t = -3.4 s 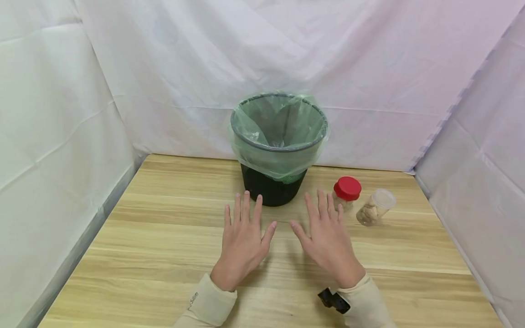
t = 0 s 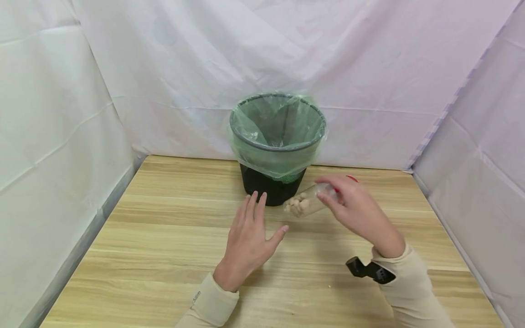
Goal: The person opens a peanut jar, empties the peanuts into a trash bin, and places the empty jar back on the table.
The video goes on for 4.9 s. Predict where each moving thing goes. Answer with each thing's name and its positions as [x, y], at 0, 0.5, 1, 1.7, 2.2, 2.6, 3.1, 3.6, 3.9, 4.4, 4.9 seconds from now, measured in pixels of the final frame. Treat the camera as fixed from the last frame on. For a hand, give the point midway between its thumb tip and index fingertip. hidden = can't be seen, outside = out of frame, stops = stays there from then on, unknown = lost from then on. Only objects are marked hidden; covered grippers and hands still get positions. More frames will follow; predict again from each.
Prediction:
slim clear plastic jar: [308, 201] [284, 211] [283, 214] stops
translucent plastic lid: [326, 192] [299, 204] [297, 207] [298, 207] stops
bunch of peanuts: [297, 206] [275, 215] [273, 218] stops
right hand: [317, 188] [291, 205] [289, 204] [292, 209] [292, 207] [293, 207] [294, 210] [294, 209] [293, 212] [294, 208] [293, 212]

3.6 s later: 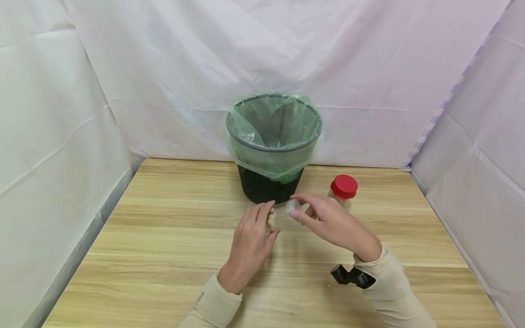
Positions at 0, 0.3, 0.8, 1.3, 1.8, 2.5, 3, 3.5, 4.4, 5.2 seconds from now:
translucent plastic lid: [295, 209] [295, 211] [295, 210] [294, 211] [293, 211] [296, 213] [297, 213] [296, 211] [306, 205] [370, 177]
right hand: [292, 209] [290, 211] [291, 207] [291, 212] [289, 208] [291, 217] [293, 216] [290, 211] [304, 206] [367, 176]

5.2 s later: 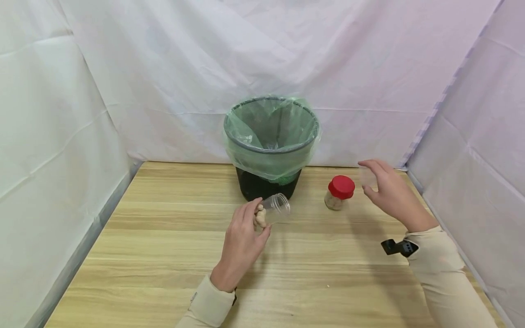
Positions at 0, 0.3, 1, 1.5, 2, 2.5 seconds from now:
slim clear plastic jar: [272, 210] [271, 210] [268, 210] [264, 205] [241, 186] [226, 141]
translucent plastic lid: [367, 177] [369, 188] [367, 216] stops
bunch of peanuts: [260, 217] [259, 216] [257, 216] [253, 214] [230, 194] [214, 151]
left hand: [265, 215] [265, 215] [263, 214] [258, 211] [236, 190] [223, 144]
right hand: [364, 176] [367, 188] [367, 216] [367, 212] [375, 178] [349, 136]

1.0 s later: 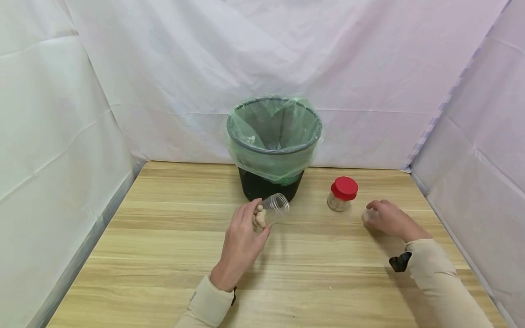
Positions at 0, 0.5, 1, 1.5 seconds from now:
slim clear plastic jar: [271, 210] [266, 206] [243, 186] [228, 141]
bunch of peanuts: [259, 217] [256, 214] [232, 195] [217, 151]
left hand: [265, 215] [261, 211] [238, 191] [226, 144]
right hand: [370, 218] [370, 213] [378, 180] [353, 137]

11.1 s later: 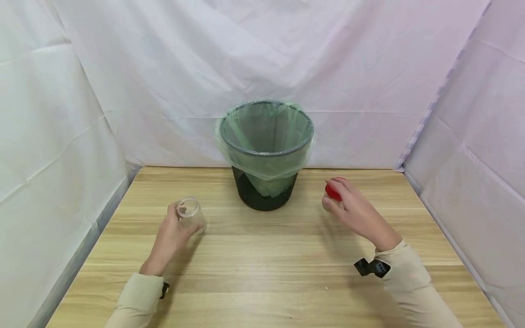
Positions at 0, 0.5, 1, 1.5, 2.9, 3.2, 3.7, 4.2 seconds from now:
wide clear jar of peanuts: [328, 204] [328, 204] [328, 204] [330, 201] [277, 202] [269, 206] stops
red screw lid: [332, 191] [332, 191] [332, 191] [333, 187] [297, 192] [286, 199] [283, 203] [283, 204]
left hand: [189, 215] [190, 192] [225, 182] [240, 190] [269, 206] [274, 209] [271, 209] [269, 209]
right hand: [326, 191] [334, 178] [333, 173] [331, 185] [292, 189] [282, 198] stops

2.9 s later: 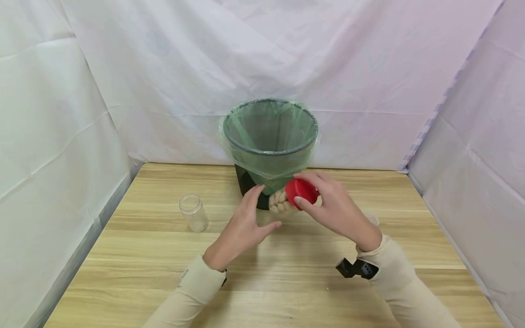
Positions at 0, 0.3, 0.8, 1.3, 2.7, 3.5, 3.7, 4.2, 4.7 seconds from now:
wide clear jar of peanuts: [281, 201] [272, 206] [270, 208] stops
red screw lid: [301, 192] [290, 199] [287, 203] stops
right hand: [296, 189] [285, 198] [285, 199] [287, 201] stops

